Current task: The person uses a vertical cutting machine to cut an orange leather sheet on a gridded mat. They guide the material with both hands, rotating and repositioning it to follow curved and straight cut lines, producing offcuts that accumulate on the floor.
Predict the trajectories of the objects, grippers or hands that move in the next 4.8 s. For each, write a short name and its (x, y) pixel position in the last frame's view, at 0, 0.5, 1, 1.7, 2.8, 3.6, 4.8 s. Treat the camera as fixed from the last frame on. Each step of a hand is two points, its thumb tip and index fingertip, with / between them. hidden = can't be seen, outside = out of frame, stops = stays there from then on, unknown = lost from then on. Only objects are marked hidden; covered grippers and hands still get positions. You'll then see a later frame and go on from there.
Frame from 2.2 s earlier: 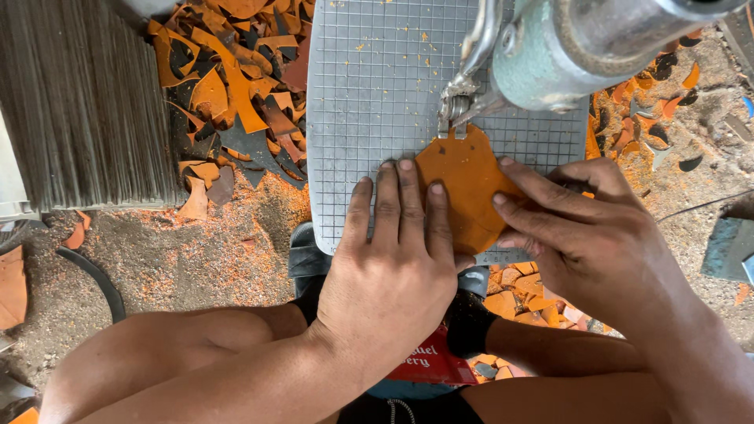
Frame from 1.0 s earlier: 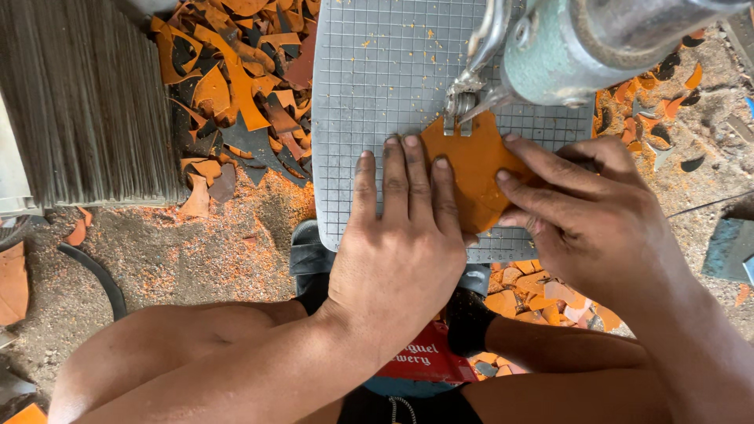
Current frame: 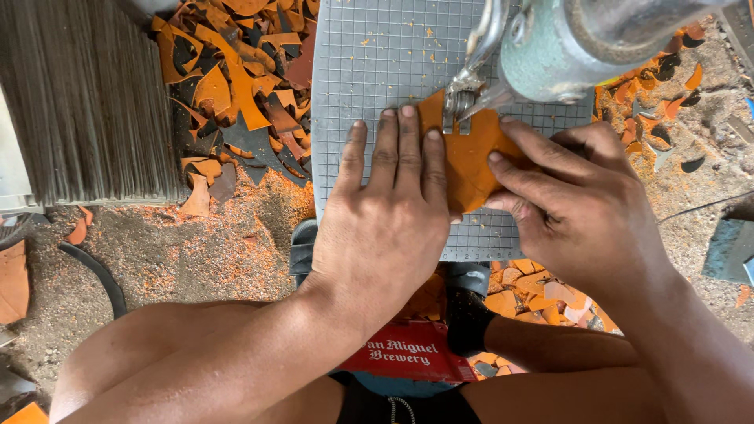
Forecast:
small orange leather piece: (474, 151) (472, 140) (470, 131) (472, 116) (470, 84) (485, 96) (485, 122)
left hand: (432, 186)/(424, 132) (428, 176)/(426, 116) (443, 188)/(425, 104) (435, 171)/(428, 83) (418, 130)/(440, 51) (422, 113)/(450, 41) (442, 73)/(446, 17)
right hand: (498, 203)/(495, 167) (495, 195)/(493, 157) (495, 182)/(493, 142) (488, 170)/(491, 133) (462, 149)/(482, 130) (475, 204)/(500, 132) (464, 177)/(500, 122)

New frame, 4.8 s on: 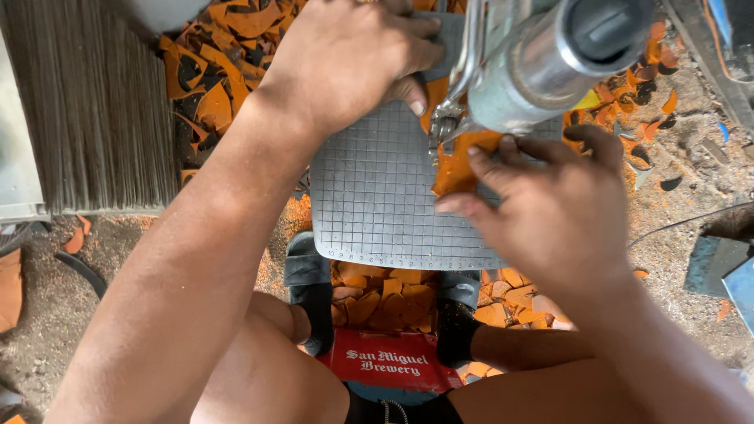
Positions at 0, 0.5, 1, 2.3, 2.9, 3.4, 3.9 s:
small orange leather piece: (462, 147) (459, 147) (458, 152) (455, 124) (445, 116) (430, 88) (427, 63)
left hand: (424, 104)/(428, 56) (448, 213)/(406, 171) (445, 205)/(415, 170) (385, 168)/(406, 136) (401, 152)/(407, 120) (394, 123)/(407, 88) (410, 107)/(382, 56)
right hand: (443, 196)/(474, 148) (488, 179)/(492, 119) (478, 179)/(491, 116) (456, 160)/(489, 132) (466, 143)/(491, 125) (483, 132)/(493, 115) (506, 93)/(521, 71)

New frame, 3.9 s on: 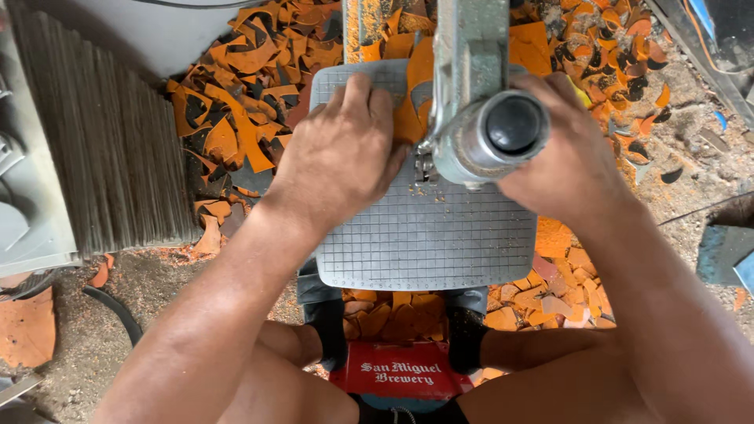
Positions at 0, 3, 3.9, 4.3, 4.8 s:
large orange leather sheet with holes: hidden hidden (531, 297) (524, 277) (498, 298)
left hand: (400, 150)/(371, 109) (339, 155)/(296, 127) (413, 395)/(416, 360) (387, 389)/(406, 351) (440, 416)/(455, 380)

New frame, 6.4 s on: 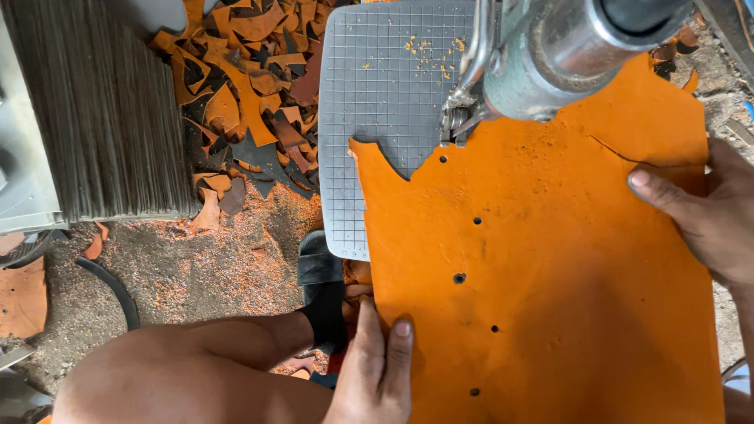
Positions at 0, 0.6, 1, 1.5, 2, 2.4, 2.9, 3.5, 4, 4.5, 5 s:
large orange leather sheet with holes: (544, 259) (564, 239) (576, 224) (544, 257) (504, 269) (459, 268) (445, 257) (448, 245) (458, 240) (486, 241) (522, 214)
left hand: (401, 322)/(385, 287) (452, 321)/(435, 298) (482, 310)/(473, 299) (411, 295)/(411, 282) (352, 326)/(345, 317) (304, 279)/(298, 299) (289, 245)/(283, 263) (292, 241)/(293, 260) (303, 249)/(294, 277) (334, 270)/(345, 259) (386, 285)/(372, 256)
right hand: (635, 176)/(663, 151) (646, 122)/(672, 85) (645, 140)/(726, 80) (646, 236)/(678, 187) (621, 295)/(611, 280) (571, 322)/(573, 309) (548, 325)/(564, 300) (565, 307)/(567, 283) (579, 290)/(578, 264) (620, 241)/(602, 226) (634, 166)/(652, 162)

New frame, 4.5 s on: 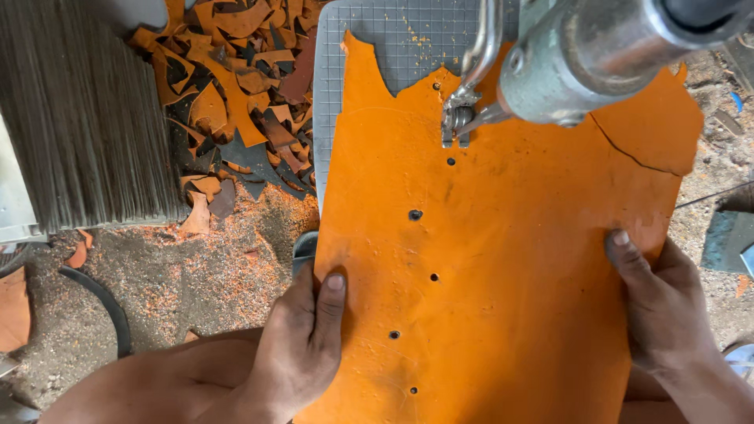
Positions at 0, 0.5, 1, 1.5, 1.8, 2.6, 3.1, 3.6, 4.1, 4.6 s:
large orange leather sheet with holes: (489, 241) (525, 214) (536, 198) (545, 173) (550, 168) (544, 152) (528, 169) (524, 164) (531, 150) (523, 151)
left hand: (335, 278)/(345, 264) (389, 291)/(373, 260) (412, 287)/(401, 295) (449, 300)/(420, 289) (452, 299)/(432, 308) (445, 290)/(447, 325) (448, 354)/(448, 301) (419, 331)/(432, 271) (438, 322)/(448, 260) (384, 289)/(424, 240)
right hand: (623, 238)/(603, 222) (636, 162)/(651, 157) (560, 325)/(569, 217) (567, 353)/(534, 285) (602, 317)/(546, 274) (542, 351)/(534, 261) (480, 347)/(479, 267) (526, 381)/(512, 282) (563, 332)/(573, 254) (525, 358)/(532, 267)

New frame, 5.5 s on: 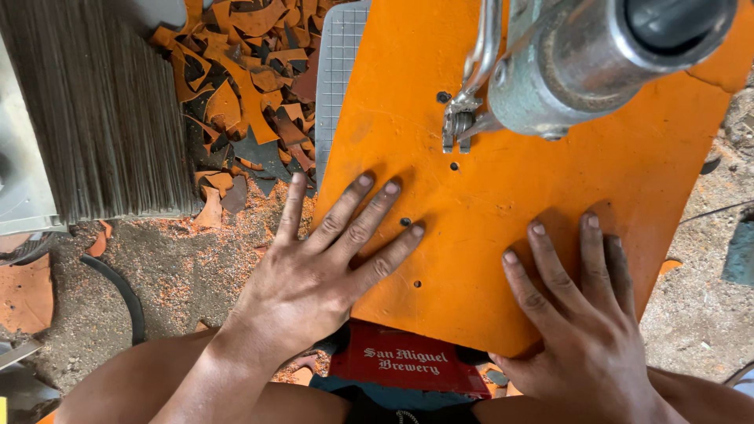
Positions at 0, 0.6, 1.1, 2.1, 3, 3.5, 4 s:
large orange leather sheet with holes: (516, 141) (515, 124) (510, 112) (511, 91) (518, 83) (536, 83) (537, 80)
left hand: (341, 257)/(420, 226) (381, 262)/(435, 219) (426, 276)/(445, 211) (493, 284)/(446, 206) (491, 275)/(399, 146) (453, 263)/(414, 102) (428, 252)/(416, 87)
right hand: (497, 339)/(512, 260) (540, 303)/(534, 240) (582, 274)/(556, 207) (594, 210)/(564, 143) (587, 235)/(568, 153) (541, 298)/(548, 221) (516, 293)/(524, 241)

